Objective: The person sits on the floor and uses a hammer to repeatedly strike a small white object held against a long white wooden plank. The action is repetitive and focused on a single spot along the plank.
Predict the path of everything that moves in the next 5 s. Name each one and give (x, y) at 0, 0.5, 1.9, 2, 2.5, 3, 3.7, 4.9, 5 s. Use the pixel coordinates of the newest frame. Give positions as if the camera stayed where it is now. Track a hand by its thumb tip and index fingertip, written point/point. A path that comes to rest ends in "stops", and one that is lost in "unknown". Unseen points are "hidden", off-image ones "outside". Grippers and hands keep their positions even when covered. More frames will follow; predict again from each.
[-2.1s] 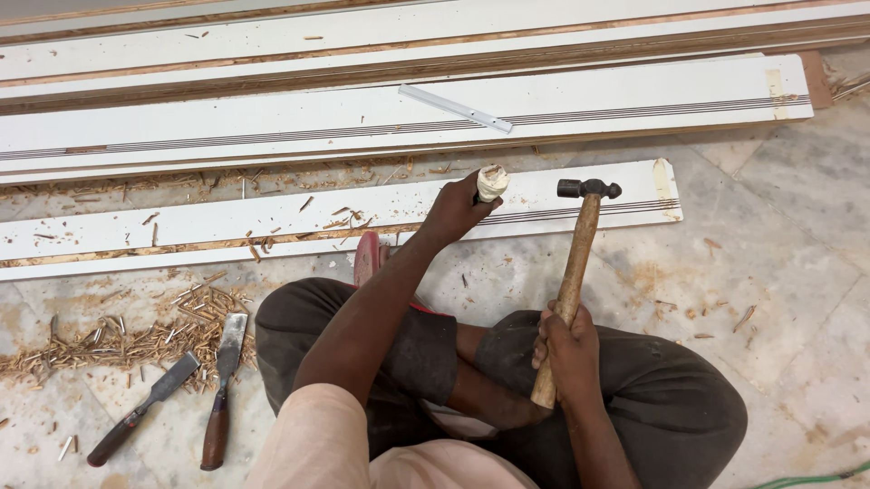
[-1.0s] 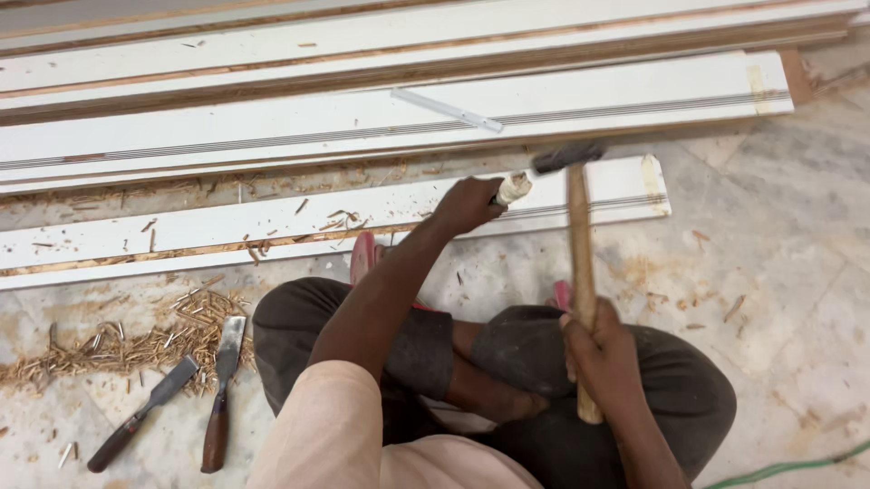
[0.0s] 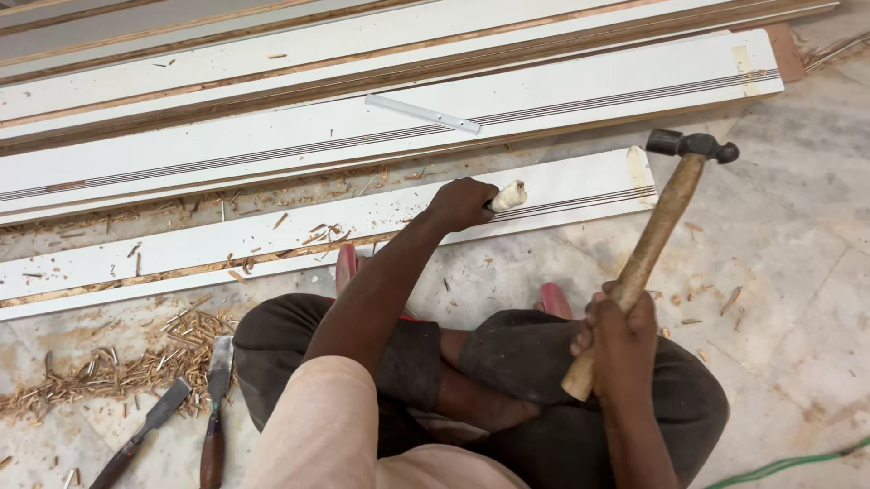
ball-peen hammer with wooden handle: (648, 247) (592, 263) (558, 282) (582, 272) (589, 273) (578, 278) (560, 270) (558, 262) (572, 264)
chisel with white taped handle: (496, 204) (469, 191) (498, 206) (500, 204) (497, 205) (478, 197) (493, 198) (464, 199) (469, 197)
left hand: (489, 216)/(488, 206) (471, 205)/(468, 190) (495, 218)/(495, 205) (497, 218)/(494, 207) (491, 218)/(490, 207) (480, 213)/(474, 201) (491, 214)/(488, 202) (462, 216)/(457, 206) (469, 213)/(463, 201)
right hand: (597, 301)/(600, 292) (561, 302)/(562, 299) (537, 326)/(534, 312) (552, 322)/(551, 308) (543, 321)/(546, 312) (544, 318)/(542, 309) (535, 320)/(536, 302) (532, 314)/(536, 307) (540, 311)/(542, 298)

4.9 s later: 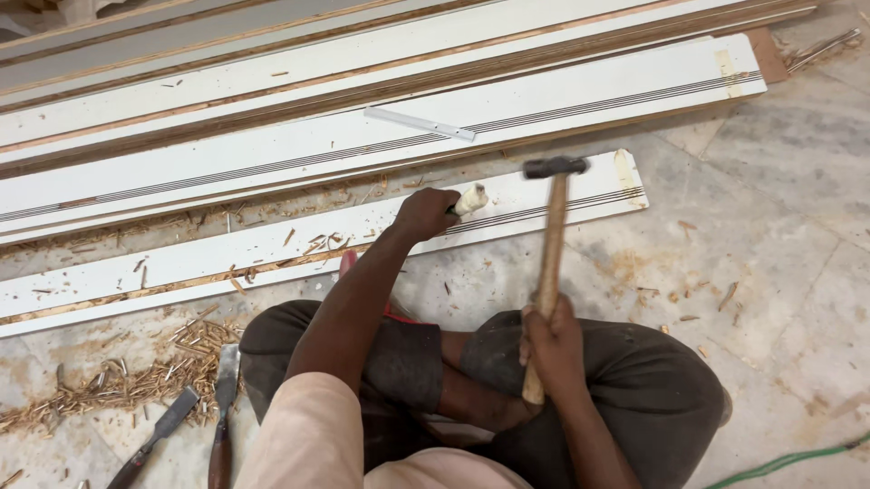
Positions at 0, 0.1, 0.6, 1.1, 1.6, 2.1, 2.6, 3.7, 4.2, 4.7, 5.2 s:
ball-peen hammer with wooden handle: (551, 261) (563, 262) (576, 258) (564, 261) (529, 283) (547, 276) (534, 276) (533, 276) (531, 275) (547, 270) (568, 259)
chisel with white taped handle: (459, 206) (464, 204) (481, 207) (480, 205) (472, 210) (461, 197) (482, 193) (492, 196) stops
left hand: (459, 223)/(454, 213) (465, 219)/(459, 208) (481, 220)/(476, 210) (479, 220)/(475, 209) (471, 224)/(470, 212) (468, 210)/(464, 195) (492, 203)/(490, 183) (499, 207)/(495, 192) stops
right hand: (527, 312)/(531, 306) (534, 309)/(537, 297) (540, 311)/(544, 293) (527, 314)/(538, 294) (517, 320)/(521, 314) (525, 312)/(525, 307) (515, 314)/(516, 314) (515, 315)/(517, 310) (514, 315)/(517, 308) (526, 314)/(529, 303) (557, 312)/(561, 299)

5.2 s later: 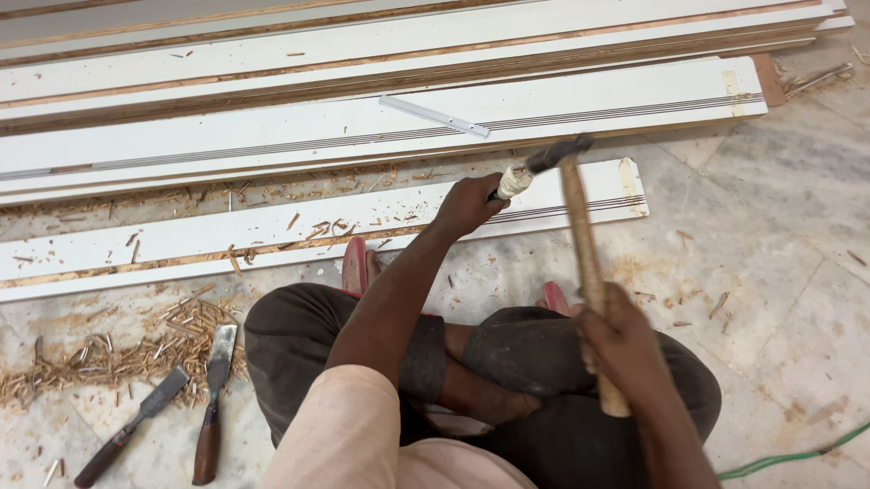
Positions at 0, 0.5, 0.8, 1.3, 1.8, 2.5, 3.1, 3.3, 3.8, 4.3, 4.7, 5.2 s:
ball-peen hammer with wooden handle: (587, 258) (578, 276) (744, 206) (680, 236) (646, 249) (598, 263) (716, 217) (718, 218) (678, 203) (599, 245) (676, 239) (570, 266)
chisel with white taped handle: (502, 192) (496, 197) (502, 194) (510, 198) (507, 198) (495, 186) (486, 194) (477, 198) (476, 197) (502, 196) stops
left hand: (508, 205)/(504, 192) (504, 203)/(499, 189) (507, 207)/(504, 193) (510, 212)/(508, 199) (503, 211)/(500, 201) (499, 202)/(495, 190) (495, 208)/(494, 193) (489, 209)/(484, 198) (488, 207)/(484, 197) (505, 209)/(500, 199) stops
right hand: (575, 309)/(577, 296) (560, 322)/(563, 317) (631, 297)/(645, 281) (609, 290)/(613, 291) (591, 295)/(596, 292) (573, 303)/(571, 298) (632, 308)/(643, 288) (633, 313)/(642, 293) (595, 310)/(610, 295) (568, 307)/(576, 301) (633, 297)/(634, 286) (561, 304)/(564, 302)

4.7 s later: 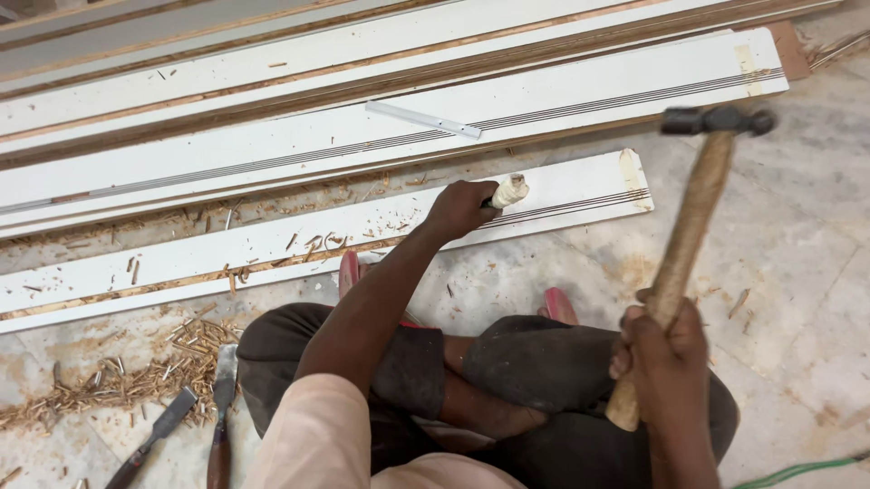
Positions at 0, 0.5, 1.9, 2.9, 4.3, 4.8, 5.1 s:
ball-peen hammer with wooden handle: (682, 247) (567, 277) (594, 269) (578, 268) (551, 271) (550, 271) (543, 270)
chisel with white taped handle: (496, 200) (500, 200) (483, 198) (492, 198) (475, 190) (474, 200) (466, 203)
left hand: (498, 212)/(496, 200) (502, 213)/(501, 200) (485, 214)/(481, 204) (494, 214)/(489, 202) (489, 201)/(481, 183) (486, 206)/(479, 191) (480, 211)/(472, 193)
right hand: (634, 313)/(637, 299) (558, 320)/(562, 315) (573, 317)/(573, 312) (549, 308)/(552, 307) (533, 309)/(533, 305) (531, 309)/(533, 305) (525, 313)/(527, 305)

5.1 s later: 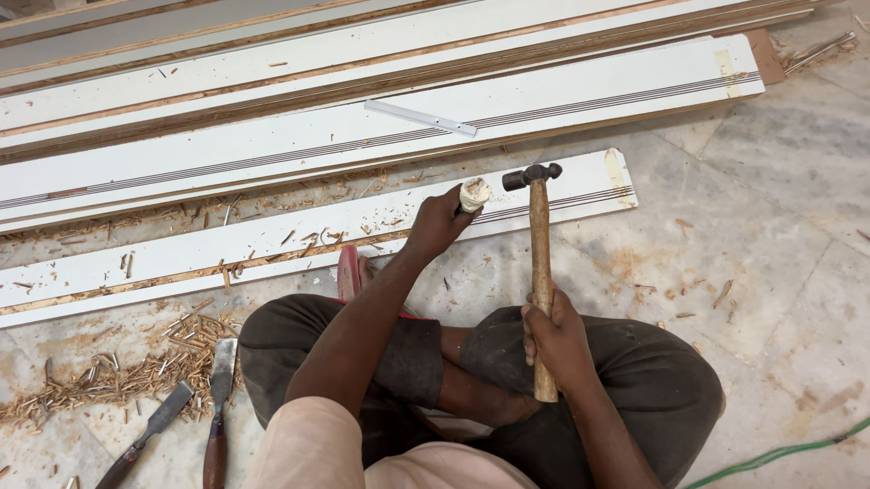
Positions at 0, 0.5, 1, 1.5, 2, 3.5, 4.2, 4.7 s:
ball-peen hammer with wooden handle: (541, 265) (586, 242) (564, 255) (569, 267) (590, 256) (585, 256) (557, 270) (568, 271)
chisel with white taped handle: (466, 204) (474, 205) (484, 198) (501, 198) (505, 202) (489, 197) (493, 200) (497, 200)
left hand: (480, 211)/(472, 194) (484, 210)/(475, 199) (489, 210)/(483, 198) (499, 211)/(498, 200) (499, 215)/(500, 203) (494, 212)/(489, 198) stops
right hand: (525, 307)/(527, 299) (556, 317)/(568, 308) (543, 311)/(554, 297) (554, 308)/(557, 306) (573, 296)/(574, 289) (567, 300)/(567, 294) (539, 313)/(542, 308) (554, 313)/(552, 309)

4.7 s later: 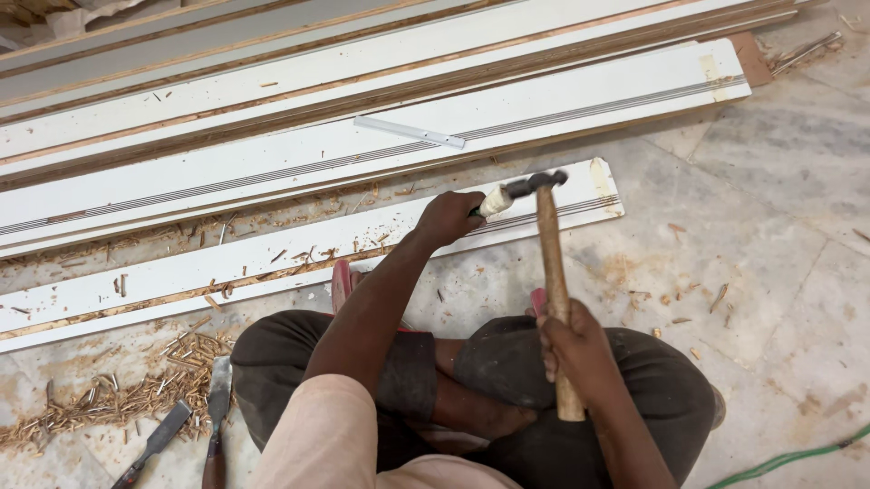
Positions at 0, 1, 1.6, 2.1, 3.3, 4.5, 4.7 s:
ball-peen hammer with wooden handle: (555, 277) (633, 245) (592, 262) (556, 269) (563, 277) (576, 279) (576, 279)
chisel with white taped handle: (485, 208) (481, 212) (482, 212) (440, 221) (343, 186) (446, 209) (472, 247)
left hand: (484, 222)/(480, 212) (482, 225)/(475, 215) (480, 225)/(476, 215) (439, 237)/(435, 226) (349, 175)/(340, 165) (457, 213)/(445, 186) (484, 260)/(490, 242)
right hand: (542, 319)/(541, 315) (603, 297)/(605, 282) (570, 310)/(572, 297) (541, 315)/(539, 308) (570, 283)/(556, 283) (581, 287)/(573, 294) (583, 285)/(572, 288)

